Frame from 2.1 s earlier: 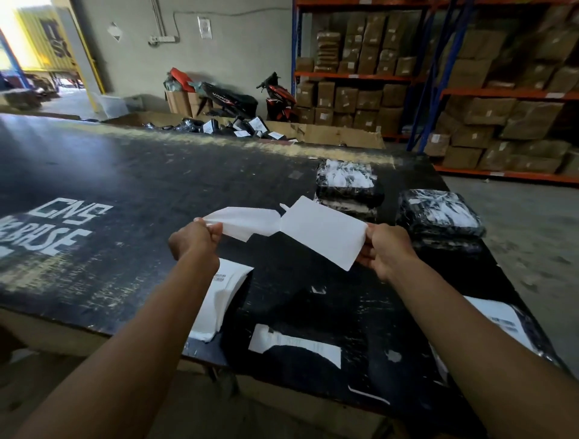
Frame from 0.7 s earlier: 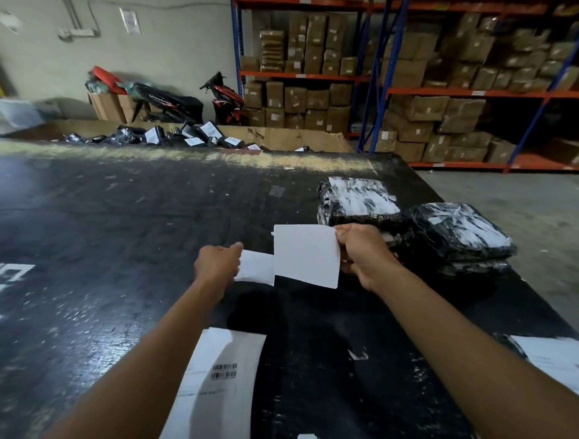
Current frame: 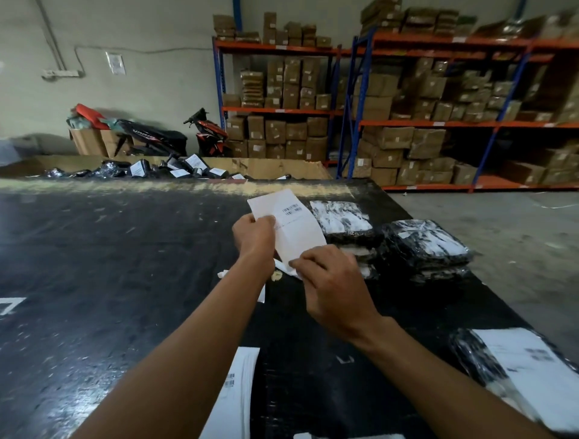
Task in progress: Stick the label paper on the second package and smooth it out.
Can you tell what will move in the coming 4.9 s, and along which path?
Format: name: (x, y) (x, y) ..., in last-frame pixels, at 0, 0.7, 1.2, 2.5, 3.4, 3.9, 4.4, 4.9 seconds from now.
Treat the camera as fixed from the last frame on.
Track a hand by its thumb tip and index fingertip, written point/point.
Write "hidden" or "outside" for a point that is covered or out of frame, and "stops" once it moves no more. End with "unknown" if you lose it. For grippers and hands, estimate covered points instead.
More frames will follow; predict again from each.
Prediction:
white barcode shipping label: (288, 225) (436, 226) (463, 223) (427, 234) (429, 236) (434, 235) (432, 236) (429, 238)
left hand: (271, 221)/(269, 216) (415, 218)/(415, 205) (439, 225)/(435, 226) (410, 233)/(388, 225) (414, 233)/(391, 230) (436, 234)/(416, 232) (430, 234)/(415, 235) (422, 237)/(415, 235)
right hand: (306, 275)/(296, 264) (458, 219)/(455, 223) (483, 218)/(482, 219) (440, 232)/(452, 222) (438, 231)/(457, 229) (453, 223)/(450, 230) (432, 222)/(411, 219) (442, 218)/(421, 218)

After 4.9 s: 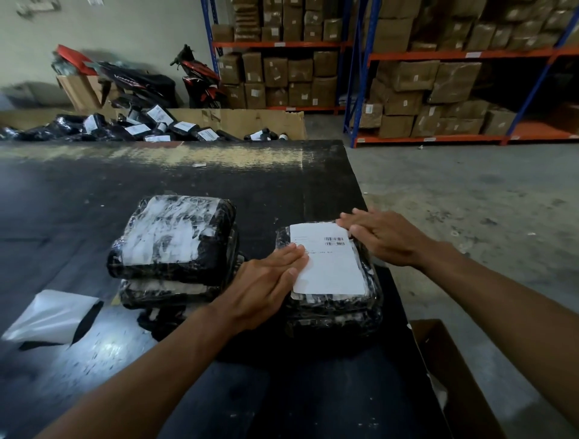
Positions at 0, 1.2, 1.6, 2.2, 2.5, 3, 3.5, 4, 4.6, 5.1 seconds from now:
white barcode shipping label: (327, 259) (325, 259) (325, 260) (327, 261) (327, 261) (325, 262) (324, 260) (325, 261) (328, 260) (316, 267)
left hand: (294, 267)/(306, 254) (294, 266)/(305, 254) (294, 264)/(306, 251) (296, 268)/(302, 250) (297, 271)/(302, 253) (298, 268)/(302, 254) (309, 274)/(311, 243) (319, 315)/(324, 283) (321, 263)/(327, 237) (291, 292)/(296, 268)
right hand: (355, 225)/(337, 218) (363, 267)/(343, 246) (371, 274)/(351, 249) (380, 335)/(371, 293) (352, 336)/(345, 292) (372, 336)/(362, 299) (348, 278)/(343, 250) (349, 279)/(343, 253) (350, 279)/(343, 252) (347, 282)/(338, 256)

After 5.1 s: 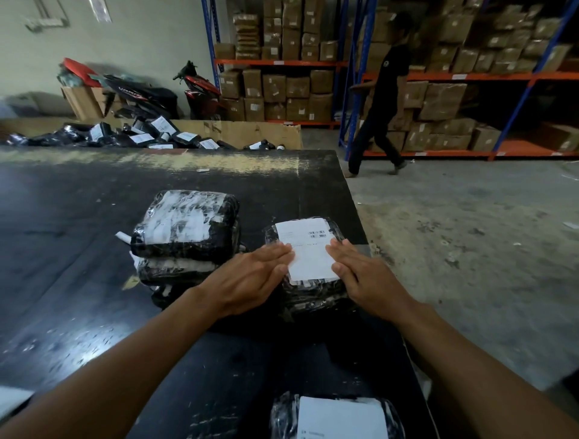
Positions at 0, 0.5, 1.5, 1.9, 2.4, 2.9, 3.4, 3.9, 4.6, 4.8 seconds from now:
white barcode shipping label: (308, 250) (310, 249) (311, 249) (310, 248) (313, 251) (320, 234) (327, 291) (345, 431) outside outside
black plastic-wrapped package: (308, 258) (308, 258) (311, 255) (310, 254) (315, 254) (320, 241) (328, 301) outside outside outside
left hand: (287, 264)/(292, 251) (289, 222)/(288, 226) (293, 238)/(287, 237) (293, 243)/(289, 235) (289, 247)/(272, 221) (293, 226)/(295, 213) (296, 285)/(300, 277) (305, 418)/(285, 377) outside/(281, 394) outside/(282, 403)
right hand: (334, 263)/(327, 243) (334, 263)/(326, 242) (334, 248)/(331, 242) (320, 240)/(341, 235) (328, 252)/(358, 230) (336, 226)/(351, 217) (353, 285)/(352, 274) (384, 428)/(384, 429) outside/(402, 413) outside/(399, 424)

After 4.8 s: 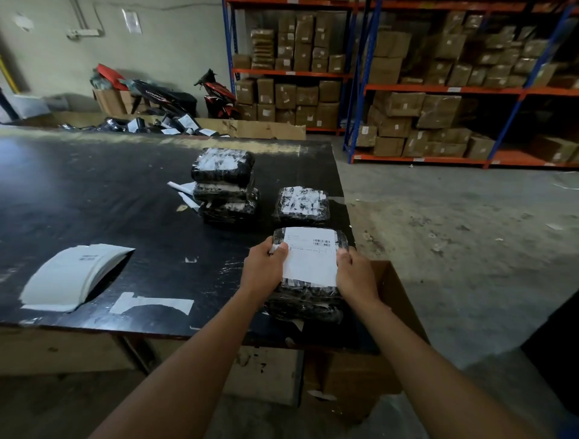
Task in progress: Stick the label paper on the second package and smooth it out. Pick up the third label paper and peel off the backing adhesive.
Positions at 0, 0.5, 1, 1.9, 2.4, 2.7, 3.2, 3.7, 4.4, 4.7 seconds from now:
white barcode shipping label: (72, 274) (72, 274) (72, 274) (62, 274) (117, 216) (183, 199) (227, 183) (221, 183) stops
left hand: (287, 240)/(277, 239) (221, 225)/(219, 246) (36, 254)/(48, 243) (56, 249)/(69, 241) (102, 198)/(105, 191) (168, 185)/(169, 179) (200, 203)/(202, 203) (193, 200)/(195, 199) (190, 198)/(193, 198) (191, 192)/(191, 194)
right hand: (339, 246)/(337, 252) (293, 214)/(300, 209) (106, 254)/(120, 255) (75, 252)/(86, 254) (118, 205)/(135, 210) (180, 200)/(185, 197) (229, 179)/(236, 182) (222, 179)/(231, 183) stops

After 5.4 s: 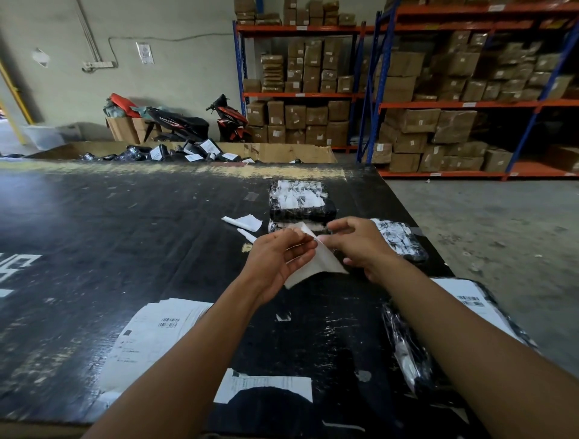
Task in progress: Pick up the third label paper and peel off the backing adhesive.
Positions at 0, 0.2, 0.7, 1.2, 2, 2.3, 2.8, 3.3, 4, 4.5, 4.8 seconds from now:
white barcode shipping label: (314, 259) (319, 262) (314, 276) (310, 276) (292, 270) (297, 244) (309, 240) (314, 233) (260, 198) (259, 198) (255, 181)
white glossy label backing sheet: hidden hidden hidden hidden hidden hidden (263, 259) (205, 259) (232, 247) (240, 243) (241, 245)
left hand: (302, 233)/(308, 238) (302, 236)/(309, 238) (306, 239)/(314, 244) (298, 254)/(302, 253) (297, 240)/(300, 243) (290, 240)/(284, 241) (242, 242)/(245, 244) (174, 278)/(169, 277) (218, 252)/(220, 246) (216, 232)/(216, 234) (228, 189)/(238, 204)
right hand: (317, 235)/(326, 226) (316, 226)/(312, 223) (307, 233)/(309, 237) (319, 232)/(316, 242) (315, 236)/(308, 239) (319, 242)/(333, 228) (343, 231)/(352, 219) (351, 226)/(343, 219) (292, 194)/(285, 185) (288, 187)/(281, 181) (269, 172)/(266, 167)

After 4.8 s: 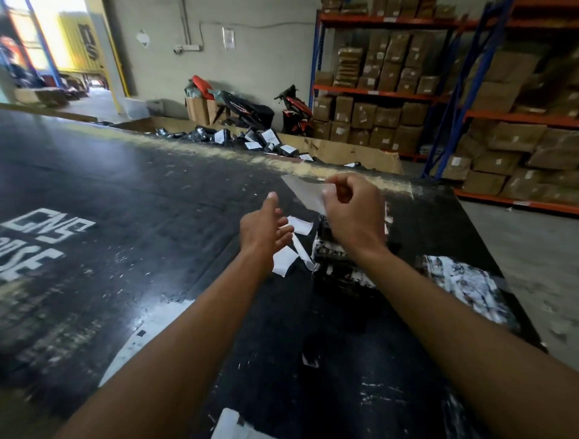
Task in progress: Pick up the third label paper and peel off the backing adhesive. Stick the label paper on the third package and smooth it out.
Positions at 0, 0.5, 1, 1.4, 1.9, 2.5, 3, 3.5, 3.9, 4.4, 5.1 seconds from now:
white barcode shipping label: (308, 193) (332, 232) (427, 245) (480, 267) (485, 266) (463, 275) (459, 280) (459, 283) (457, 283) (456, 284) (461, 287)
left hand: (275, 195)/(283, 214) (315, 228)/(309, 218) (413, 220)/(417, 211) (455, 250)/(465, 239) (460, 255)/(454, 255) (441, 262)/(429, 256) (437, 269)/(423, 261) (440, 273)/(423, 265) (438, 271)/(431, 262) (446, 275)/(429, 269) (455, 265)/(436, 275)
right hand: (327, 185)/(324, 178) (344, 288)/(338, 279) (479, 221)/(471, 239) (506, 252)/(510, 258) (515, 266)/(516, 261) (488, 272)/(505, 266) (481, 281)/(505, 273) (484, 283)/(506, 277) (471, 283)/(492, 275) (472, 284)/(493, 276) (499, 276)/(501, 280)

